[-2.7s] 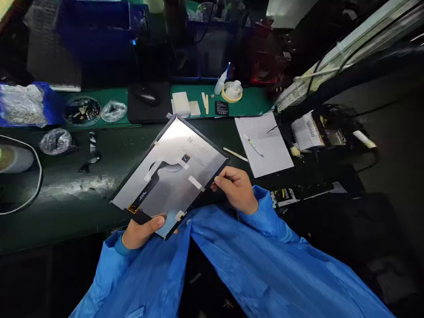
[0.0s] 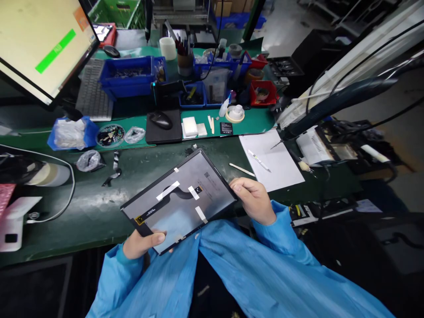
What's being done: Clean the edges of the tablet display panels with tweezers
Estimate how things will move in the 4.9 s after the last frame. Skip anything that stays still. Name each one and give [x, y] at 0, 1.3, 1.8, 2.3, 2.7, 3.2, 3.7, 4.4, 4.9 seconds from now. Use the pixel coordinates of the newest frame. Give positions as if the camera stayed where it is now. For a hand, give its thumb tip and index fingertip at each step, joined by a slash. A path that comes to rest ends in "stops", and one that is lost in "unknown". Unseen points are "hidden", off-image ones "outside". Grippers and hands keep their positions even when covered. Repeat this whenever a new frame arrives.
tablet display panel with silver back and black ribbon cable: [180, 201] [199, 215] [192, 197] [181, 188] [159, 211] [180, 217] [171, 204] [172, 235] [172, 236]
left hand: [166, 234]/[171, 248] [172, 251]/[175, 253] [154, 243]/[175, 219] [152, 206]/[163, 205] [141, 202]/[147, 193] [169, 202]/[169, 203] [162, 189]/[157, 183] [185, 219]/[179, 213] [186, 220]/[182, 211]
right hand: [233, 185]/[231, 195] [231, 184]/[237, 192] [221, 180]/[222, 180] [214, 189]/[214, 187] [202, 197]/[197, 189] [209, 181]/[202, 178] [204, 188]/[200, 185] [196, 215]/[189, 211] [197, 215]/[192, 213]

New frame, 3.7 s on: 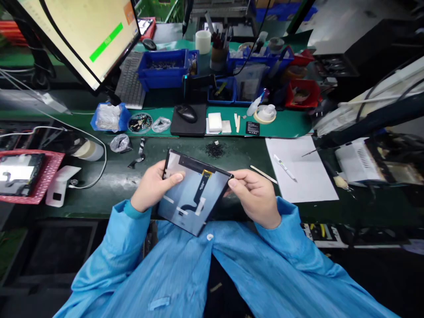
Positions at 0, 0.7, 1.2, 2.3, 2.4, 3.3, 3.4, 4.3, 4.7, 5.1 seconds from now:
tablet display panel with silver back and black ribbon cable: [191, 192] [189, 220] [189, 221] [188, 221] [188, 221] [192, 220] stops
left hand: [185, 176]/[180, 171] [203, 208]/[196, 202] [203, 210]/[199, 201] [197, 201]/[196, 199] [197, 200]/[196, 200] [199, 199]/[199, 199] stops
right hand: [229, 181]/[224, 178] [215, 206]/[208, 202] [216, 206]/[211, 204] [219, 207]/[214, 203] [219, 207]/[214, 203] [219, 210]/[215, 206] [219, 211]/[214, 206] [223, 203]/[212, 206] [223, 203]/[212, 206] [224, 202]/[216, 200]

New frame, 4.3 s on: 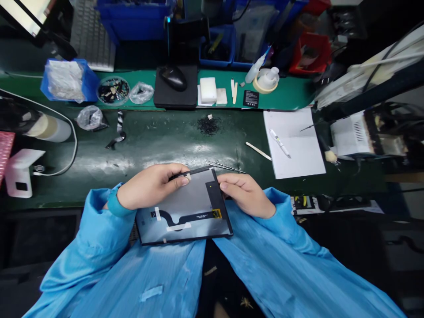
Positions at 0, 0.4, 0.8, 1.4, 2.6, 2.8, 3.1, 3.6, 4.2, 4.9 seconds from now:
tablet display panel with silver back and black ribbon cable: [182, 208] [182, 207] [183, 206] [185, 203] [186, 204] [187, 204] [187, 204] [190, 201] stops
right hand: [218, 185]/[206, 188] [219, 185]/[206, 188] [219, 184]/[210, 182] [221, 181]/[216, 182] [220, 182]/[221, 184] [219, 182]/[222, 184] [220, 182]/[222, 183] [217, 173]/[212, 176] [217, 180]/[213, 177] [218, 186]/[213, 176]

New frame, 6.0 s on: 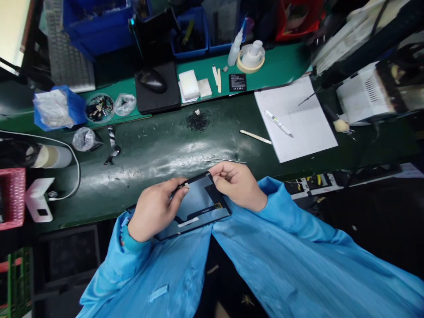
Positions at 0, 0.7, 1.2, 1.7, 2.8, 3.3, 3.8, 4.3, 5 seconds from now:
right hand: [212, 182]/[207, 178] [213, 184]/[208, 178] [214, 183]/[209, 179] [215, 184]/[211, 179] [217, 186]/[212, 179] [217, 185]/[211, 180] [219, 179]/[213, 177] [219, 180]/[218, 182] [222, 181]/[221, 183]

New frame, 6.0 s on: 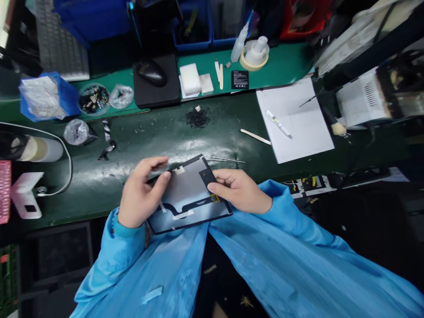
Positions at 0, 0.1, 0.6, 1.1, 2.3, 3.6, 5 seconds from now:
tablet display panel with silver back and black ribbon cable: [183, 195] [179, 186] [171, 164] [164, 159] [159, 159] [128, 163] [145, 156]
left hand: [168, 174]/[165, 160] [140, 167]/[130, 150] [116, 168]/[114, 165] [181, 183]/[193, 176] [174, 177]/[178, 177] [194, 187]/[196, 186] [176, 179]/[178, 174]
right hand: [206, 187]/[202, 190] [208, 180]/[201, 179] [214, 166]/[204, 162] [208, 163]/[203, 159] [197, 188]/[201, 189] [206, 184]/[209, 184] [203, 184]/[205, 186]

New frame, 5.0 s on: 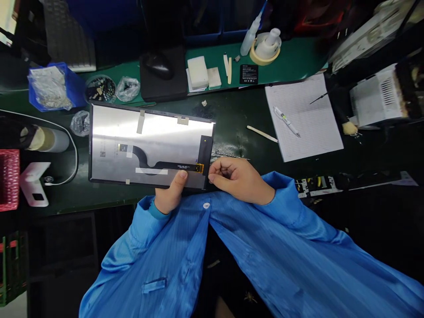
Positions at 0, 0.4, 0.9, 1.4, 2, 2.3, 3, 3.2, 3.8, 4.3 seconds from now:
tablet display panel with silver back and black ribbon cable: [151, 148] [139, 130] [143, 123] [145, 114] [149, 110] [140, 118] [139, 118] [144, 116] [150, 111] [150, 109]
left hand: [181, 173]/[183, 167] [190, 145]/[191, 142] [188, 131]/[191, 127] [184, 129]/[183, 128] [182, 127]/[182, 126] [189, 133]/[189, 133] [185, 132]/[187, 130] [183, 132]/[186, 130] [181, 125]/[178, 116] [180, 126]/[177, 118]
right hand: [209, 178]/[210, 180] [209, 147]/[210, 146] [200, 125]/[201, 124] [201, 126]/[203, 126] [200, 123]/[200, 126] [203, 130]/[203, 129] [202, 127]/[203, 127] [202, 127]/[203, 127] [202, 126]/[202, 127] [201, 123]/[203, 125]

